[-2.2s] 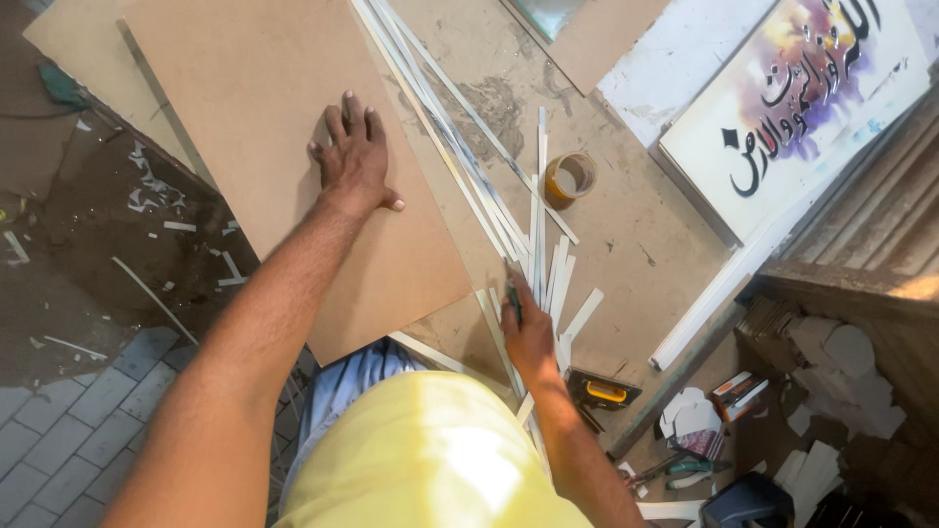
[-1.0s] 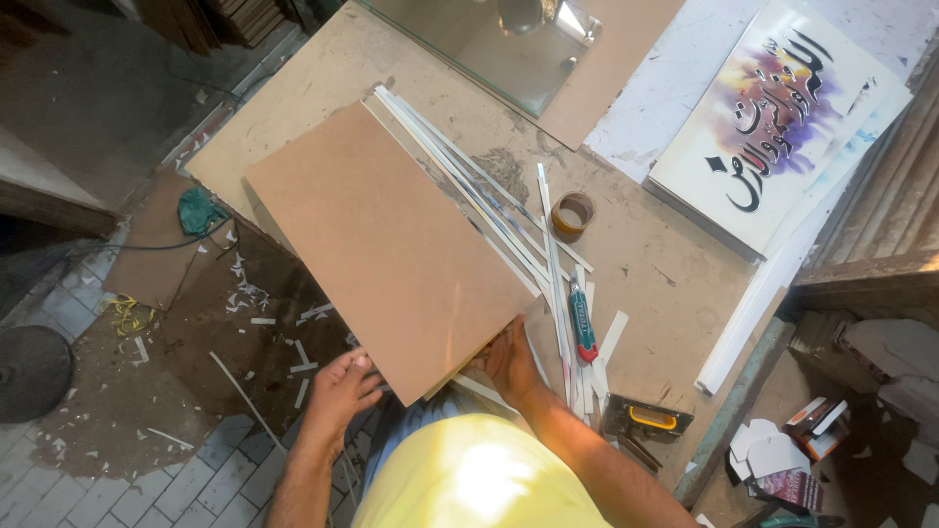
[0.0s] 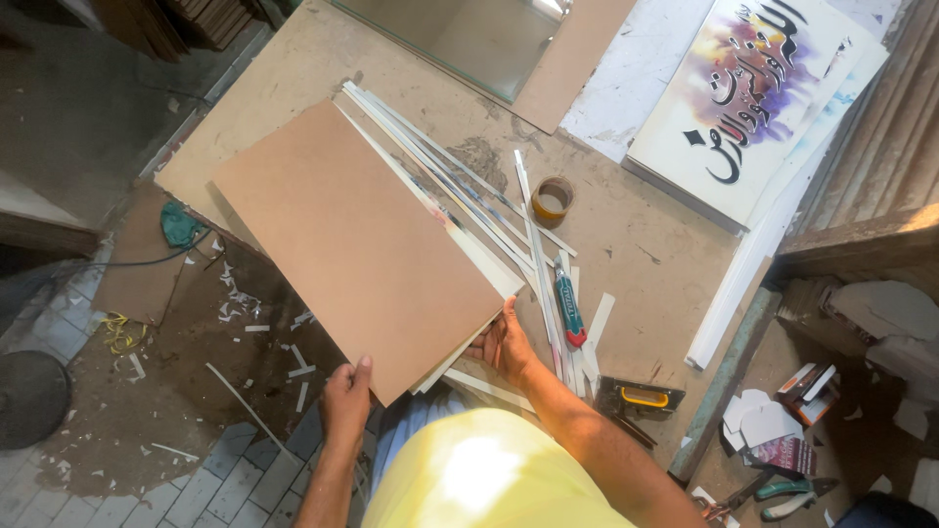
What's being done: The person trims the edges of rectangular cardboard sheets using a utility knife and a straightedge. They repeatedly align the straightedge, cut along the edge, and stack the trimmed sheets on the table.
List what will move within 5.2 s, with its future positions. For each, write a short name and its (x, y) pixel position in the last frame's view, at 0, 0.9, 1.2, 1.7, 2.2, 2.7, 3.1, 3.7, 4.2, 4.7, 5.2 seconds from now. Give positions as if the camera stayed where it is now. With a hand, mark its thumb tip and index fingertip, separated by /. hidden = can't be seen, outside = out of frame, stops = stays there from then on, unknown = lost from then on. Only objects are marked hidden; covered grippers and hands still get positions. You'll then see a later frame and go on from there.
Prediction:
brown rectangular board: (357, 246) (362, 220) (347, 204) (321, 183) (305, 169) (272, 138) stops
stack of colourful calligraphy prints: (469, 264) (421, 289) (457, 207) (791, 80) (733, 160) stops
bunch of white offcut strips: (491, 223) (491, 223) (491, 223) (491, 223) (555, 269) (526, 271) (526, 274) (581, 333) (643, 393) outside outside
left hand: (366, 360)/(373, 373) (321, 330)/(336, 312) (302, 314)/(316, 289) (330, 297)/(337, 277) (343, 278)/(339, 292) (484, 241)/(502, 185) (497, 246)/(518, 214) (512, 239)/(513, 235) (671, 377)/(684, 382) outside (596, 512)/(592, 494)
right hand: (517, 295)/(470, 296) (459, 301)/(464, 293) (566, 268)/(571, 258) (818, 176)/(824, 178) (566, 341)/(624, 326) (542, 376)/(591, 360) (553, 377)/(576, 369) (597, 409)/(580, 408) (624, 422)/(607, 416) outside outside

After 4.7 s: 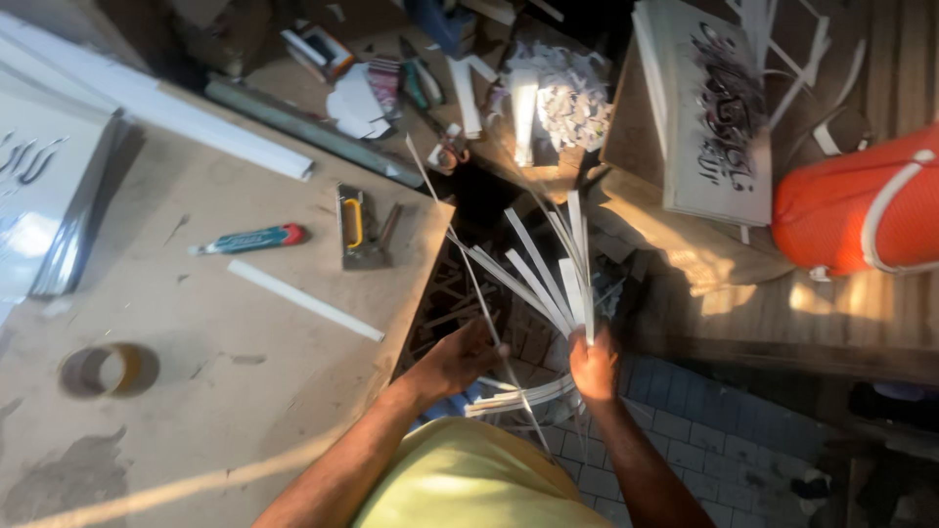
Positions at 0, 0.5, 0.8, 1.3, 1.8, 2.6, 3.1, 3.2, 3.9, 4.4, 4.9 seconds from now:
bunch of white offcut strips: (558, 301) (614, 318) (614, 318) (614, 318) (614, 318) hidden hidden hidden hidden hidden hidden
stack of grey and black calligraphy prints: (719, 114) (719, 114) (719, 114) (720, 96) (828, 11) (294, 342) (204, 510) (209, 517) (220, 514) (185, 505) outside
left hand: (504, 351)/(507, 327) (464, 313)/(454, 306) (452, 287)/(440, 289) (416, 296)/(403, 299) (391, 294)/(378, 286) outside outside outside outside outside outside
right hand: (578, 328)/(585, 318) (693, 237)/(703, 242) (738, 185)/(738, 187) (782, 155)/(768, 160) (844, 55)/(853, 68) (450, 322)/(434, 301) (255, 418)/(241, 395) (241, 439)/(216, 412) (262, 413)/(258, 405) (208, 393)/(202, 325) outside

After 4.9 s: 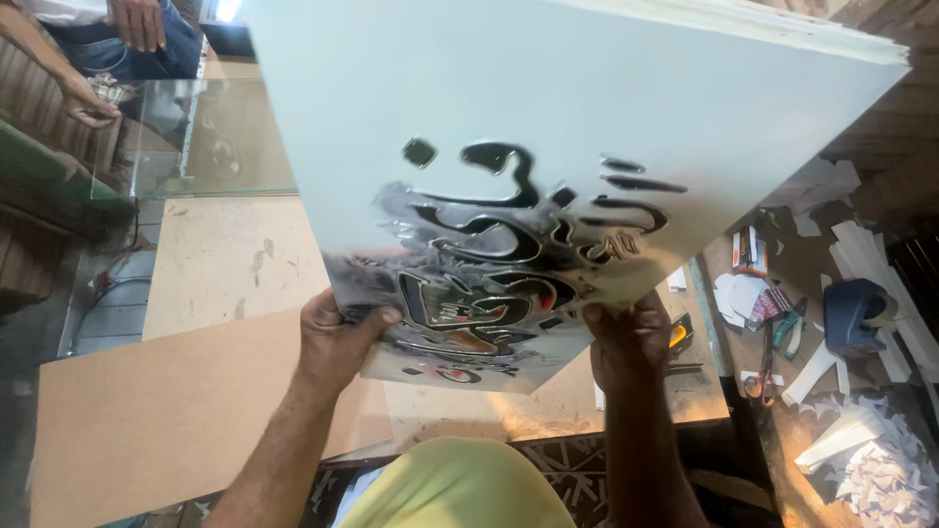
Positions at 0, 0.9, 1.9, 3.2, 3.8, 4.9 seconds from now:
stack of grey and black calligraphy prints: (506, 235) (520, 276) (526, 284) (508, 283) (362, 342) (360, 377)
left hand: (395, 313)/(388, 297) (416, 324)/(409, 303) (419, 331)/(416, 308) (408, 346)/(406, 324) (165, 363)/(132, 359) (214, 408)/(208, 402)
right hand: (589, 310)/(613, 271) (545, 344)/(562, 348) (598, 322)/(631, 307) (575, 263)/(555, 246) (552, 329)/(554, 326) (526, 363)/(527, 348)

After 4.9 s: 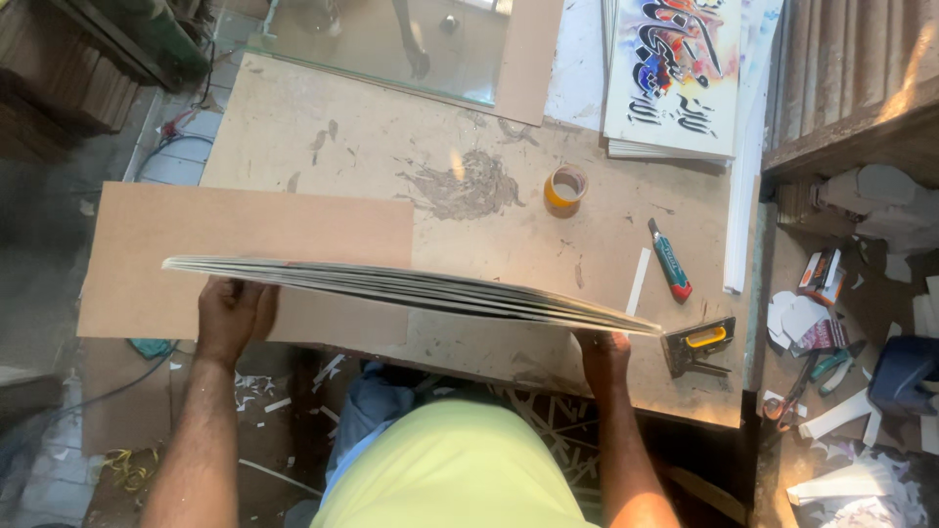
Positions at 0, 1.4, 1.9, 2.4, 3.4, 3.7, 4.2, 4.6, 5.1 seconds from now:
brown rectangular board: (246, 249) (191, 278) (20, 295) (70, 164) (381, 256) (390, 257) (399, 258) (415, 245) (417, 246)
left hand: (266, 277)/(262, 269) (123, 279)/(82, 283) outside (25, 277)/(31, 282) (240, 239)/(241, 241) (250, 241)/(244, 236) (266, 275)/(217, 246) (250, 326)/(216, 293) (244, 326)/(214, 293)
right hand: (576, 328)/(581, 314) (544, 315)/(550, 312) (539, 318)/(545, 313) (534, 315)/(543, 309) (535, 311)/(540, 307) (536, 312)/(540, 308) (541, 330)/(545, 326) (509, 363)/(530, 342) (512, 367)/(529, 340)

